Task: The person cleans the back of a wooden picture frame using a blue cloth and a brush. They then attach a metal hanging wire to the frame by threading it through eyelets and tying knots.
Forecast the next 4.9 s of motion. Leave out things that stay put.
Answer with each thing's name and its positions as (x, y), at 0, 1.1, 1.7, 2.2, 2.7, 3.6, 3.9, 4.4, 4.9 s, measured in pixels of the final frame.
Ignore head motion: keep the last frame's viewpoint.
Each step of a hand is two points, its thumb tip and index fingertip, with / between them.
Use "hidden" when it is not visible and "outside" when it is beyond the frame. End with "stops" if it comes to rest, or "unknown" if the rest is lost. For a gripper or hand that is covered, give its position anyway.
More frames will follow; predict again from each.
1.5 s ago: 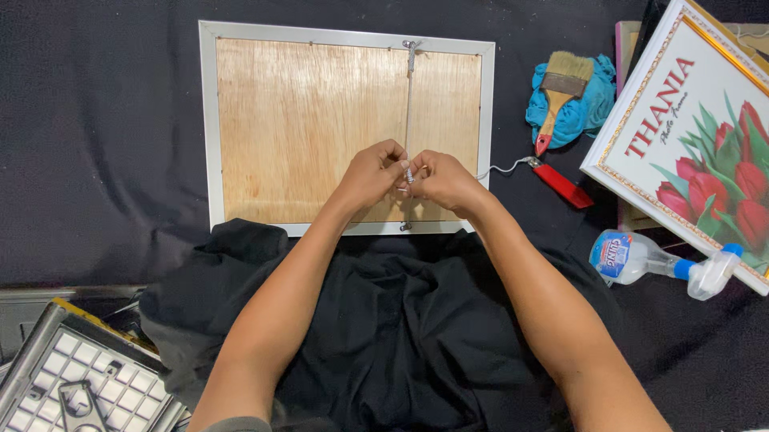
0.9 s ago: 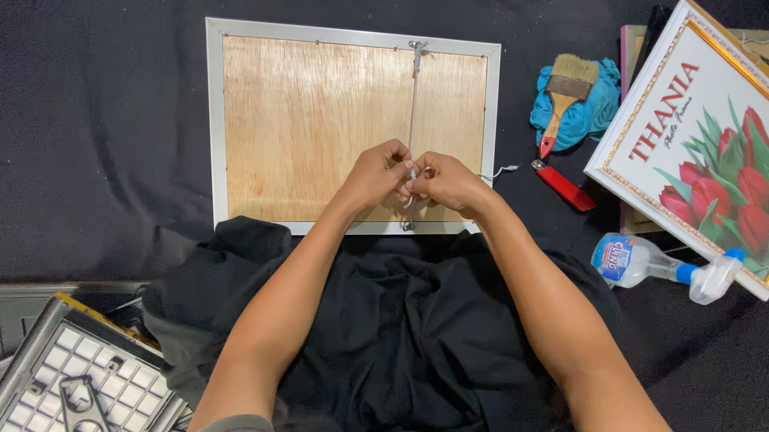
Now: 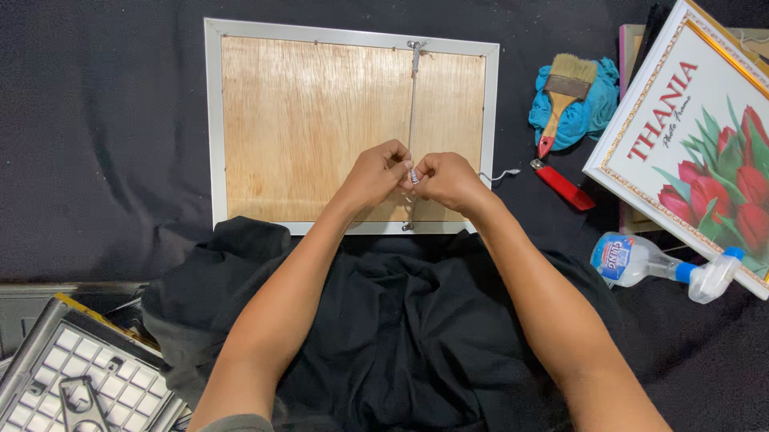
right hand: (411, 191)/(415, 184) (431, 171)/(430, 188) (431, 170)/(429, 181) (553, 98)/(569, 99) (419, 181)/(423, 177) (411, 190)/(410, 192) (396, 194)/(402, 198) (410, 192)/(423, 190) (497, 137)/(490, 142)

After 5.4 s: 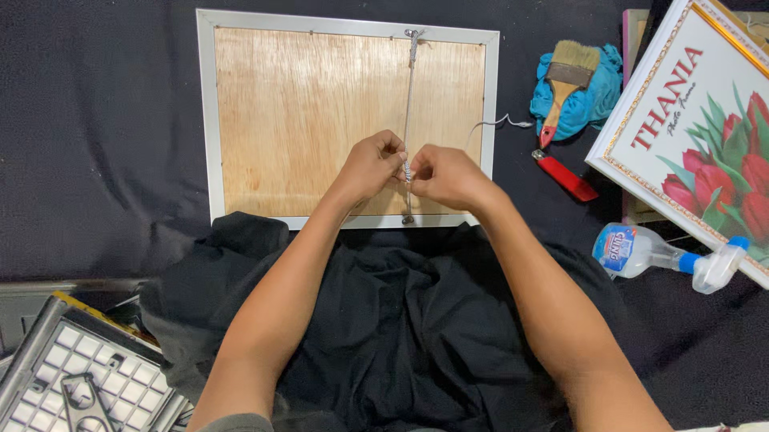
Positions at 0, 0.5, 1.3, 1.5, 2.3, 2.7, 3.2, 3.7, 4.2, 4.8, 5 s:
right hand: (414, 185)/(419, 172) (421, 173)/(421, 178) (411, 190)/(412, 195) (400, 193)/(405, 196) (402, 192)/(421, 197) (418, 178)/(420, 179) (495, 138)/(495, 145) (418, 189)/(420, 180) (415, 186)/(414, 182) (399, 193)/(410, 194) (410, 190)/(418, 191)

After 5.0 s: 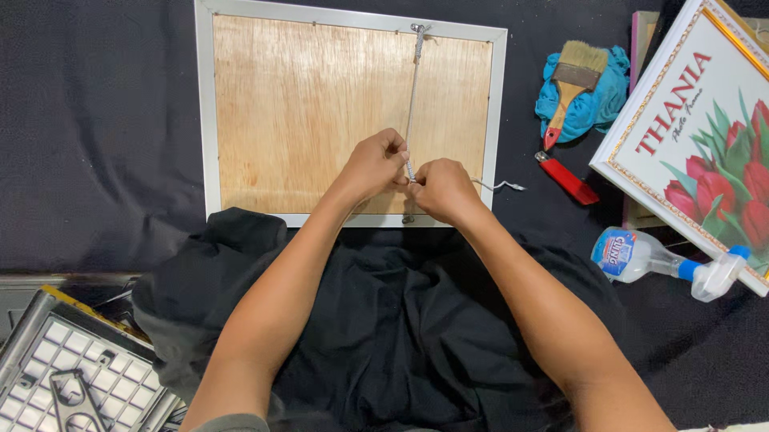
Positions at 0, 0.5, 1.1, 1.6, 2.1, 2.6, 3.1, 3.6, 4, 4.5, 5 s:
right hand: (412, 188)/(419, 189) (433, 181)/(432, 188) (488, 134)/(496, 119) (414, 180)/(418, 177) (397, 193)/(407, 197) (417, 187)/(429, 186) (514, 111)/(505, 121) (424, 177)/(424, 172) (416, 178)/(419, 176) (416, 175)/(427, 169) (391, 192)/(414, 194)

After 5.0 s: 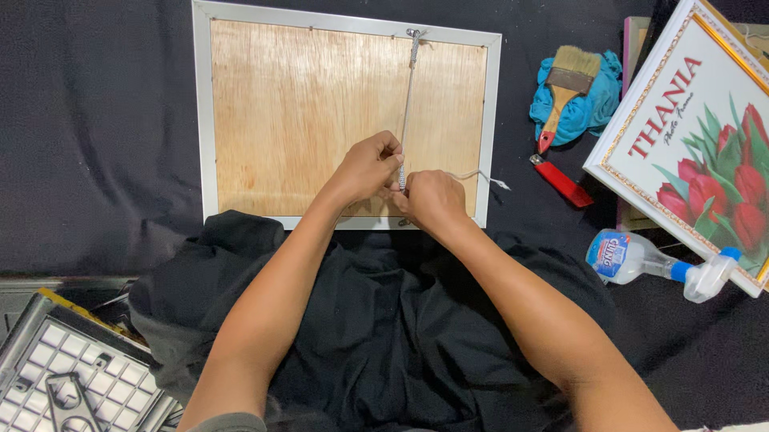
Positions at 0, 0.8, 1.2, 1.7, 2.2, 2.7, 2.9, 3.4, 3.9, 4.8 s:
left hand: (401, 155)/(400, 157) (403, 156)/(401, 158) (405, 155)/(403, 158) (402, 155)/(399, 156) (399, 155)/(396, 157) (402, 152)/(400, 153) (407, 144)/(405, 145) (410, 138)/(408, 140) (410, 148)/(408, 150) (407, 164)/(406, 168)
right hand: (389, 194)/(411, 196) (392, 194)/(427, 206) (454, 172)/(458, 173) (430, 186)/(432, 175) (410, 190)/(408, 186) (387, 192)/(395, 199) (397, 181)/(402, 188) (419, 180)/(422, 180) (453, 177)/(459, 190) (415, 195)/(421, 197)

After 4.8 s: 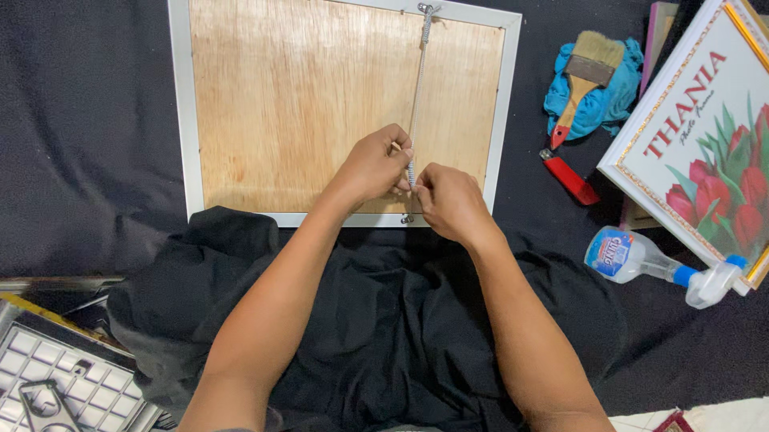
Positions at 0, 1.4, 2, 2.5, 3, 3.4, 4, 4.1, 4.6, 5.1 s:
light gray hanging cord: (411, 172) (408, 155) (407, 156) (404, 166) (405, 170) (409, 156) (402, 149) stops
left hand: (410, 151)/(408, 155) (406, 131)/(404, 135) (405, 134)/(400, 134) (401, 144)/(398, 145) (402, 146)/(401, 149) (402, 134)/(400, 138) (396, 124)/(394, 126) stops
right hand: (418, 185)/(423, 187) (396, 171)/(406, 187) (443, 155)/(438, 167) (429, 173)/(435, 167) (413, 184)/(417, 183) (411, 174)/(415, 172) (402, 169)/(398, 167) (401, 167)/(401, 161) (398, 172)/(408, 149) (414, 165)/(414, 166)

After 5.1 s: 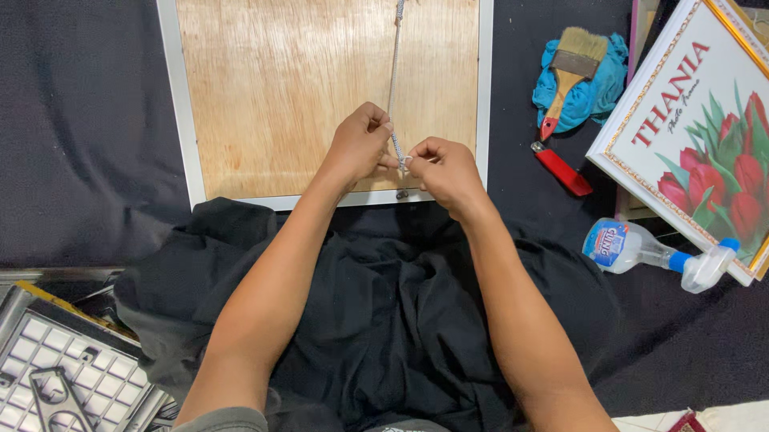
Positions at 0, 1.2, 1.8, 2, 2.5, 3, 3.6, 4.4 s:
right hand: (410, 161)/(410, 163) (407, 156)/(406, 160) (410, 159)/(412, 164) (406, 162)/(411, 163) (403, 172)/(400, 171) (386, 166)/(405, 174) (425, 164)/(429, 164) (425, 154)/(428, 150)

